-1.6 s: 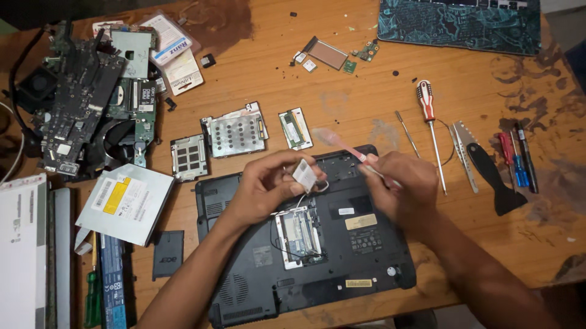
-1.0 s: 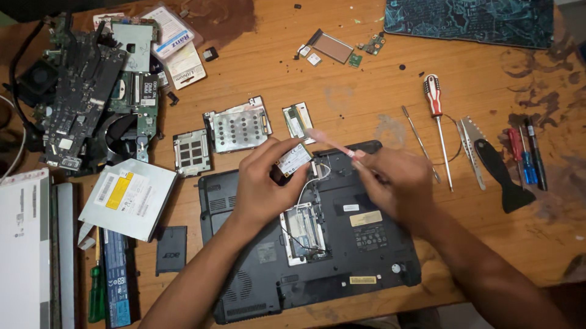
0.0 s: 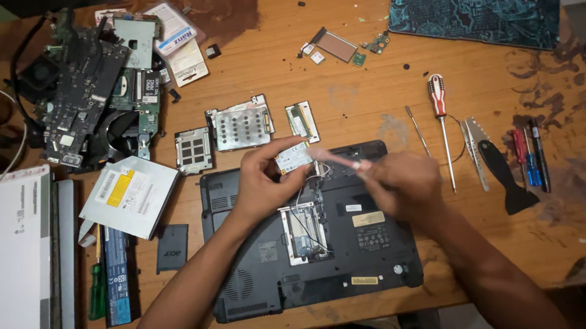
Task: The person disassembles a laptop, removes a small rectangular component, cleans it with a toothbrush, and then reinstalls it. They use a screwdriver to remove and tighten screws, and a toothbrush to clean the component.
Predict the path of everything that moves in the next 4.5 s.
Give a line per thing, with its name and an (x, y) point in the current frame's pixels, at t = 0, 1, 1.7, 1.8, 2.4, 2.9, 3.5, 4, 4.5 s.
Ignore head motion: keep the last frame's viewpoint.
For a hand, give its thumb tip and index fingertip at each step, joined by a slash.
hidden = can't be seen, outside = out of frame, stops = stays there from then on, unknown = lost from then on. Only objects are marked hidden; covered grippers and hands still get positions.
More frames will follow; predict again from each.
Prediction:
small white wireless card: (293, 158) (295, 164) (297, 168) (292, 163) (288, 160) (295, 154) (294, 154) (293, 153) (335, 127)
pink and white toothbrush: (359, 165) (362, 171) (366, 171) (366, 168) (368, 169) (368, 152) (358, 149) (413, 112) (454, 91)
left hand: (306, 169)/(303, 140) (307, 180)/(309, 150) (305, 185)/(313, 156) (298, 177)/(308, 150) (297, 177)/(308, 149) (287, 146)/(310, 160) (283, 149)/(309, 159) (285, 145)/(289, 155) (338, 124)/(320, 127)
right hand: (360, 172)/(369, 175) (359, 178)/(370, 175) (361, 175)/(377, 182) (365, 175)/(375, 174) (368, 174)/(376, 173) (376, 165)/(382, 161) (368, 165)/(368, 160) (413, 129)/(421, 117) (442, 112)/(448, 101)

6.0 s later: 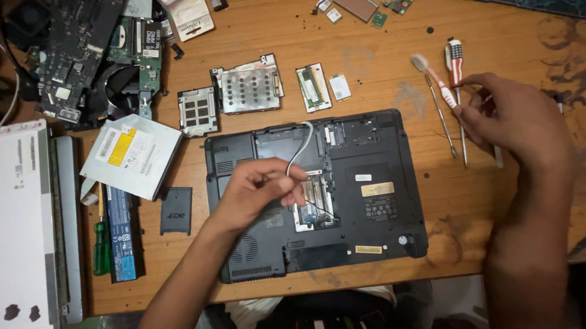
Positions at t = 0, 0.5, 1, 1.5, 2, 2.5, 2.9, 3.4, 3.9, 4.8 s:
white antenna cable: (292, 162) (329, 251) (339, 262) (342, 259) (341, 258) (341, 263) (344, 263) (352, 262) (380, 287) (358, 285)
thin black cable with white connector: (319, 208) (321, 220) (321, 220) hidden hidden hidden hidden hidden hidden (328, 219)
left hand: (292, 184)/(304, 178) (317, 323)/(315, 316) (356, 317)/(367, 301) (345, 318)/(345, 307) (349, 317)/(343, 307) (341, 316)/(343, 308) (348, 314)/(352, 306) (320, 274)/(325, 269) (322, 220)/(314, 212) (323, 222)/(320, 217)
right hand: (459, 111)/(464, 85) (447, 110)/(445, 79) (421, 110)/(422, 102) (323, 224)/(327, 216) (329, 225)/(327, 221) (329, 221)/(327, 222) (335, 220)/(328, 219) (354, 261)/(344, 249) (348, 266)/(348, 256) (327, 253)/(336, 251)

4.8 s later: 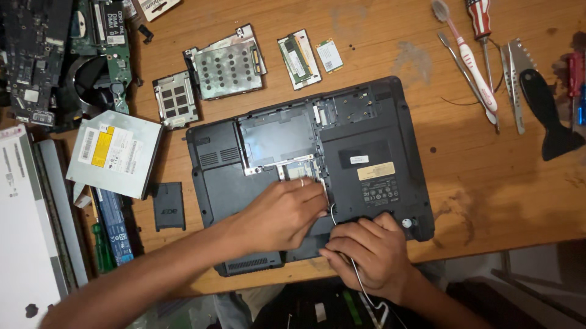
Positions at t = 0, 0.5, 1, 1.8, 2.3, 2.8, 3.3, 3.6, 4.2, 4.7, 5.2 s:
white antenna cable: (359, 278) (360, 280) (364, 285) (340, 258) (357, 266) (379, 283) (383, 288) (379, 286) stops
thin black cable with white connector: (323, 213) (323, 210) (303, 205) (313, 218) stops
left hand: (318, 216)/(314, 212) (314, 218)/(312, 214) (301, 212)/(299, 200) (303, 224)/(305, 218) (304, 226)/(306, 219) (302, 222)/(302, 215) (303, 221)/(305, 217) stops
right hand: (324, 249)/(332, 248) (325, 251)/(333, 248) (325, 252)/(334, 249) (315, 224)/(323, 224) (318, 224)/(318, 217) (339, 252)/(332, 242) (349, 264)/(353, 259) (347, 263)/(353, 258) stops

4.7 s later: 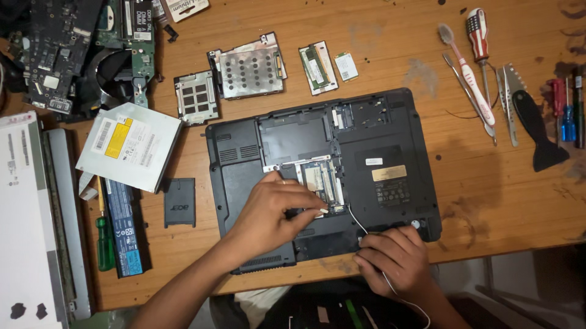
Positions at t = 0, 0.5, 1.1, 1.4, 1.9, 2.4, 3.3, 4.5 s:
thin black cable with white connector: (324, 211) (324, 212) (330, 219) (332, 224) (334, 217) (342, 209) hidden hidden
left hand: (320, 214)/(323, 209) (320, 215)/(322, 211) (322, 222)/(326, 220) (323, 231)/(324, 224) (325, 222)/(325, 218) (334, 212)/(337, 208) (340, 209)/(340, 202) (333, 212)/(334, 211)

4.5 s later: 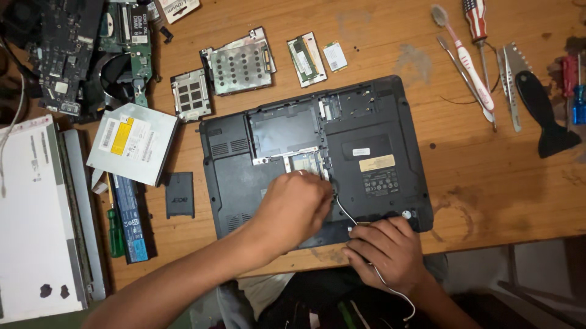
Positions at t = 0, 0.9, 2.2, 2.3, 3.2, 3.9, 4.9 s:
thin metal spudger: (466, 82) (466, 82) (483, 53) (488, 28) (390, 212) (391, 223) (391, 208)
white antenna cable: (377, 271) (369, 244) (364, 238) (366, 238) (369, 235) hidden (361, 221)
left hand: (318, 206)/(319, 206) (309, 206)/(312, 201) (353, 257)/(367, 233) (354, 258)/(367, 235) (368, 263)/(374, 244) (368, 266)/(370, 248) (368, 265)/(372, 249)
right hand: (346, 249)/(352, 244) (347, 216)/(329, 204) (472, 54)/(472, 51) (497, 40)/(498, 29) (358, 209)/(356, 200) (348, 217)/(348, 206) (354, 204)/(349, 202)

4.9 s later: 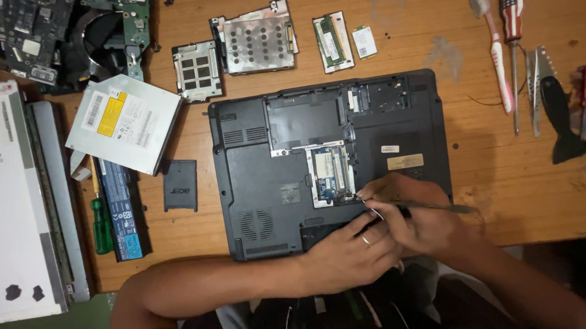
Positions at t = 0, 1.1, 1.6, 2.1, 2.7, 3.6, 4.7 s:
thin metal spudger: (417, 205) (414, 210) (413, 215) (397, 185) (409, 201) (401, 194) (394, 204)
left hand: (386, 261)/(389, 244) (386, 262)/(394, 246) (386, 264)/(392, 246) (382, 268)/(391, 251) (385, 264)/(388, 248) (384, 264)/(392, 248) (373, 270)/(391, 252)
right hand: (379, 199)/(373, 197) (373, 202)/(369, 199) (370, 205)/(368, 200) (366, 193)/(368, 190) (366, 199)/(368, 195) (367, 195)/(369, 195) (363, 199)/(363, 196)

